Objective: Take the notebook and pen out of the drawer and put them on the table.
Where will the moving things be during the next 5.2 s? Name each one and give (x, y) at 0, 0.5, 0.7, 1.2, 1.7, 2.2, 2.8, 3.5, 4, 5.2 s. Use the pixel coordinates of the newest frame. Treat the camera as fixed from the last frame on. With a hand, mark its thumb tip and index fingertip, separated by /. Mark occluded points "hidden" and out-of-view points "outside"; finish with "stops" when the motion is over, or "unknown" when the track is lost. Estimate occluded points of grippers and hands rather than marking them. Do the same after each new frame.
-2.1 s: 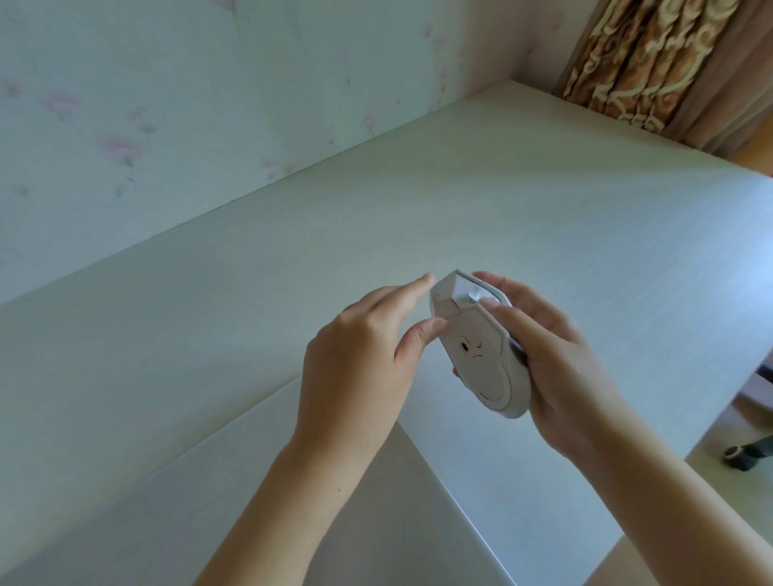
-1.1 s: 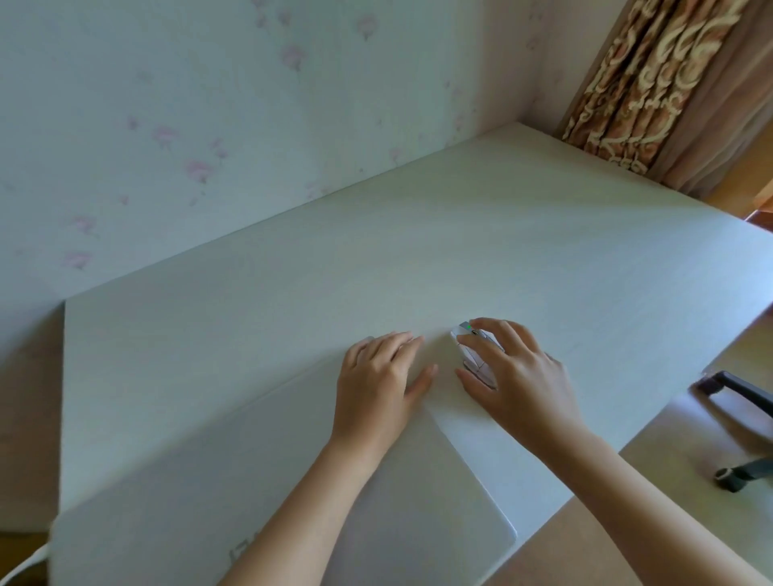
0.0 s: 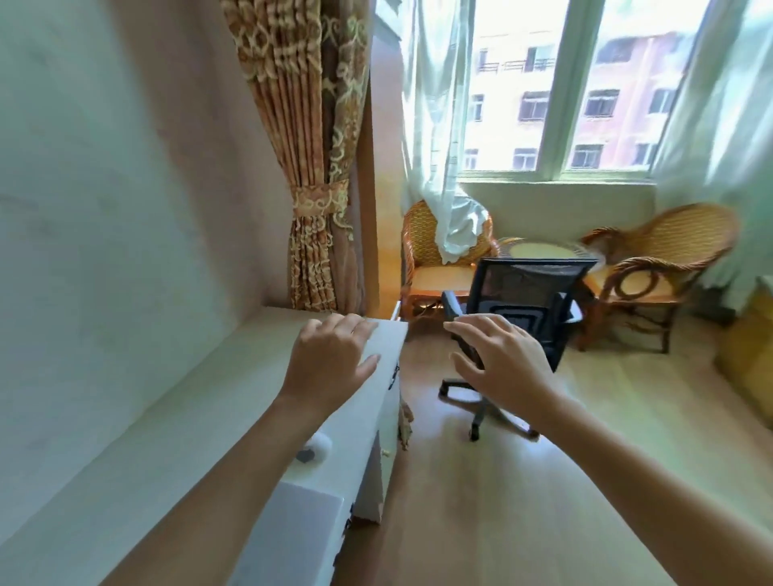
left hand: (374, 360)/(368, 328) (618, 347)/(615, 315) (727, 333)/(724, 303) outside outside (762, 244)/(765, 237) (763, 240)/(768, 238) outside (762, 302)/(771, 318) (768, 299)/(758, 299)
right hand: (453, 357)/(450, 328) (717, 359)/(714, 331) outside outside outside outside outside outside outside outside

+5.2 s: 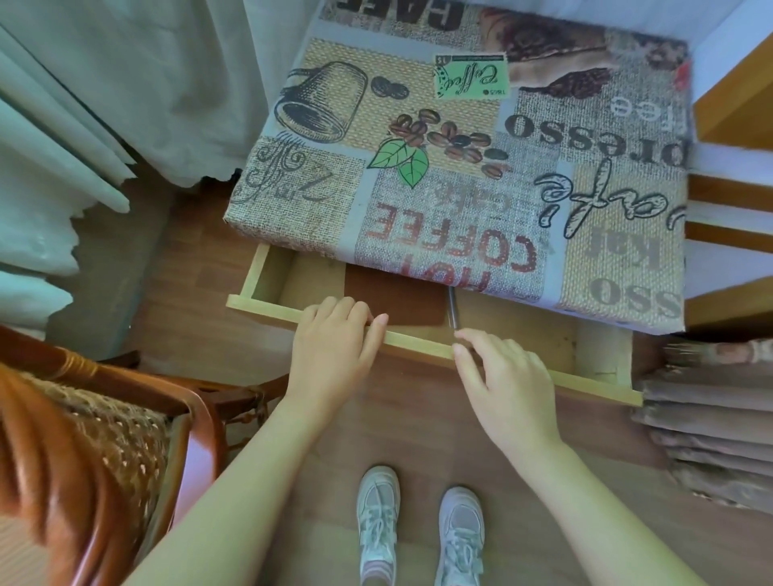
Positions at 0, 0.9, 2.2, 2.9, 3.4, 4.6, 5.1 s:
wooden cabinet drawer: (435, 332) (432, 373) (432, 373) (432, 373) (439, 376) hidden (471, 303)
brown notebook: (396, 296) (396, 296) (392, 329) (365, 451) (364, 423) hidden hidden
white pen: (453, 308) (453, 308) (458, 342) (470, 408) (460, 367) hidden (498, 240)
left hand: (375, 313)/(356, 332) (370, 336)/(324, 306) (374, 337)/(371, 295) (368, 466)/(309, 401) (372, 445)/(308, 384) unknown
right hand: (459, 350)/(459, 339) (450, 347)/(452, 321) (452, 360)/(441, 335) (457, 450)/(466, 391) (463, 431)/(472, 352) unknown

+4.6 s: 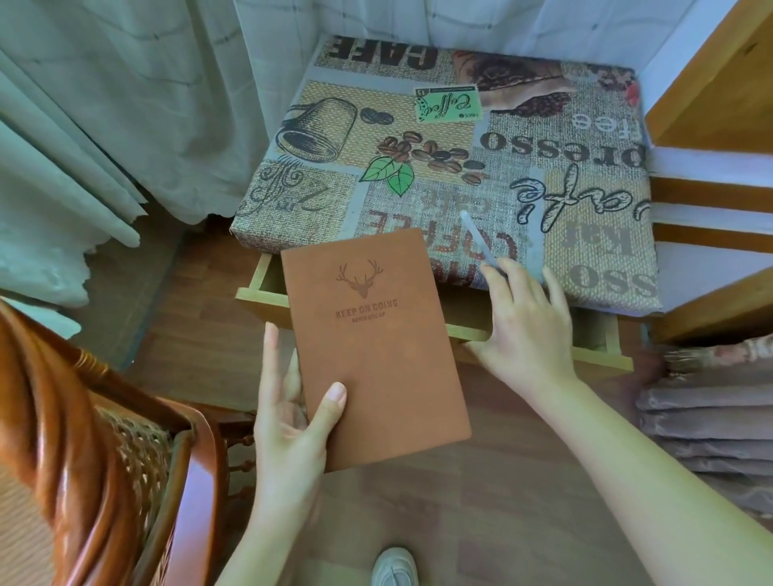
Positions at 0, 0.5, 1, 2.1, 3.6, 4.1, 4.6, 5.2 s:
brown notebook: hidden hidden (404, 231) outside hidden hidden hidden hidden
white pen: hidden (477, 223) (474, 218) outside hidden hidden hidden hidden

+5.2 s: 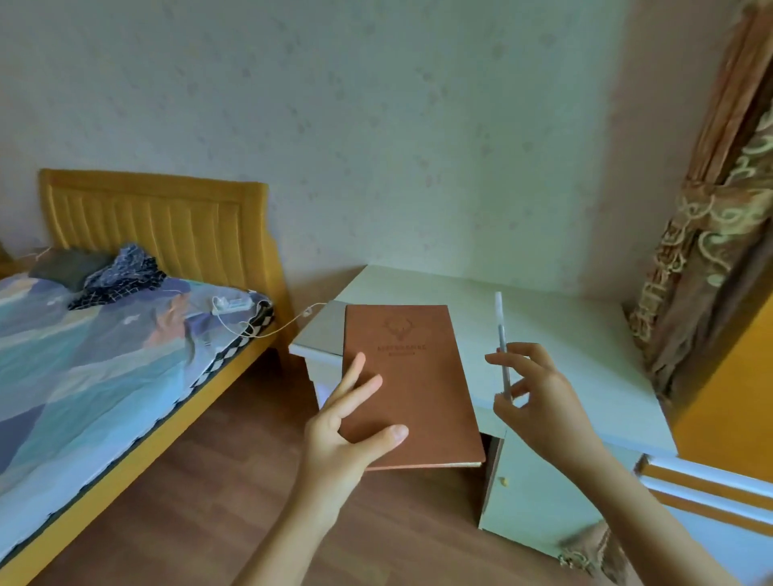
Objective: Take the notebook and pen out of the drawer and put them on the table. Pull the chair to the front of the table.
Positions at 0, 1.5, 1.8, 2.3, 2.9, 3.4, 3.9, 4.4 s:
brown notebook: (408, 384) (503, 349) (500, 353) stops
white pen: (502, 347) (541, 360) (536, 367) stops
left hand: (406, 431)/(384, 377) (499, 361)/(498, 344) (497, 369)/(496, 352) (502, 374)/(496, 353) (501, 371)/(496, 352) (513, 323)/(512, 316) (539, 290)/(541, 281) (608, 365)/(618, 358)
right hand: (499, 400)/(482, 364) (537, 371)/(533, 363) (533, 380)/(529, 371) (534, 383)/(531, 372) (533, 379)/(530, 368) (547, 335)/(547, 326) (574, 298)/(587, 291) (678, 407)/(704, 408)

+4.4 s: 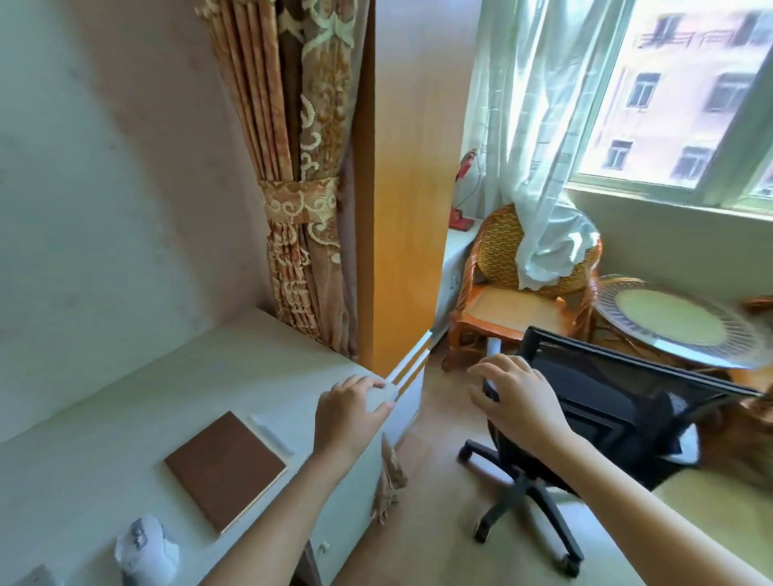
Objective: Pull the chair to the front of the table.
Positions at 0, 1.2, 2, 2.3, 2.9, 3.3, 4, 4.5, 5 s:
black office chair: (598, 423) (644, 375) (654, 423) (700, 487) outside outside hidden hidden hidden
left hand: (389, 396)/(383, 381) (604, 348)/(594, 342) (600, 393)/(587, 398) (622, 441)/(610, 445) outside outside outside unknown
right hand: (467, 388)/(467, 372) (660, 365)/(651, 354) (654, 410)/(642, 411) (687, 453)/(670, 451) outside outside outside outside outside

